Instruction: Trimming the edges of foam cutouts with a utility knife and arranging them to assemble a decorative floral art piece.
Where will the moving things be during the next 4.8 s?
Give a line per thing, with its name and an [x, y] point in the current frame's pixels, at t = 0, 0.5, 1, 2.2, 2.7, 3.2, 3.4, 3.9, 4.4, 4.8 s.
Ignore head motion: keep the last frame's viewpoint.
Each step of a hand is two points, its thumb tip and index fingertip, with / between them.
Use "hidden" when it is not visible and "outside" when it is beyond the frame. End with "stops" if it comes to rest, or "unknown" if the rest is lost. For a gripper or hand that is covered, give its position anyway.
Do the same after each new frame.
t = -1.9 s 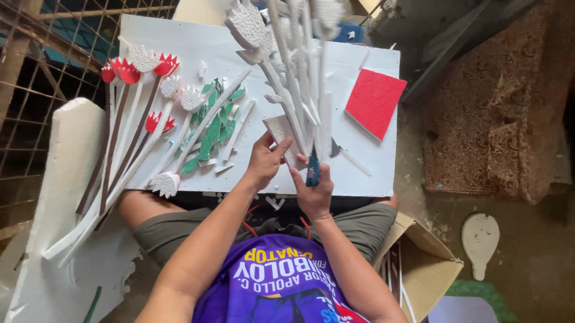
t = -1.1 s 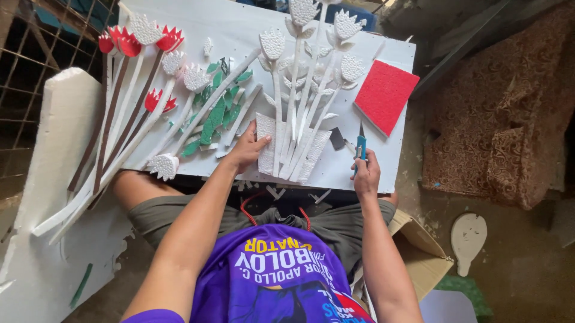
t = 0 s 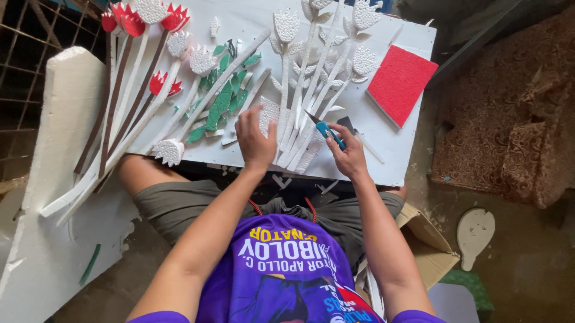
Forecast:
blue utility knife: [327, 133] [323, 125] [322, 124] [325, 129] [324, 135] [331, 138] [327, 130] [323, 133] [324, 142] [328, 154]
left hand: [276, 124]/[265, 107] [304, 131]/[294, 121] [304, 129]/[296, 121] [302, 127]/[299, 126] [302, 126]/[299, 127] [301, 128]/[298, 127] [301, 129]/[298, 129] stops
right hand: [330, 138]/[329, 126] [327, 130]/[325, 119] [328, 129]/[326, 118] [331, 135]/[329, 124] [330, 142]/[328, 130] [335, 145]/[334, 133] [332, 138]/[332, 127] [328, 139]/[327, 128] [329, 149]/[328, 138] [331, 161]/[331, 149]

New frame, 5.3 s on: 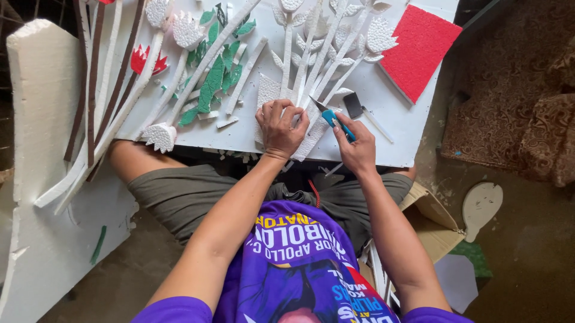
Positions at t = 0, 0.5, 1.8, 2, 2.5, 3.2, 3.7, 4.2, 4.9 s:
blue utility knife: [332, 118] [328, 123] [321, 105] [320, 105] [316, 110] [312, 109] [317, 126] [356, 118] [362, 155]
small white foam offcut: hidden hidden hidden hidden hidden hidden [287, 115] [262, 131] [333, 146]
left hand: [303, 113]/[301, 114] [303, 112]/[301, 114] [305, 108]/[295, 108] [303, 108]/[295, 111] [301, 107]/[296, 111] [300, 107]/[296, 112] [291, 105]/[287, 111] [264, 117]/[262, 111] [291, 125]/[292, 112]
right hand: [336, 127]/[336, 113] [333, 131]/[332, 117] [331, 114]/[328, 99] [332, 114]/[329, 99] [331, 124]/[328, 109] [326, 123]/[324, 108] [329, 137]/[327, 122] [355, 134]/[369, 115] [342, 126]/[328, 132]

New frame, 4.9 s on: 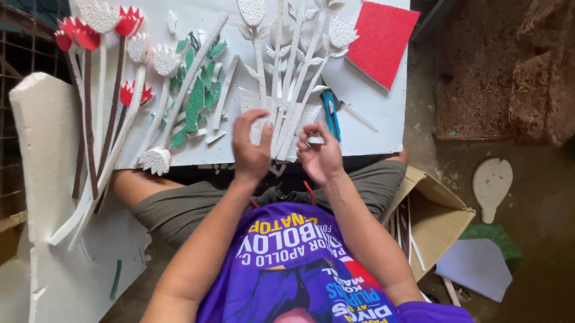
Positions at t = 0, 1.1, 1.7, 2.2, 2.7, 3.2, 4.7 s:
foam flower arrangement with red pot: [287, 76] [299, 70] [317, 58] [292, 69] [287, 81] [287, 86] [290, 66]
left hand: [267, 125]/[267, 112] [277, 131]/[262, 108] [293, 149]/[292, 135] [283, 133]/[273, 116] [274, 140]/[267, 129] [276, 151]/[269, 137] [278, 125]/[272, 114]
right hand: [321, 119]/[308, 128] [275, 170]/[294, 141] [321, 140]/[317, 128] [299, 149]/[303, 133] [340, 110]/[349, 102] [301, 80]/[327, 73] [333, 101]/[352, 93]

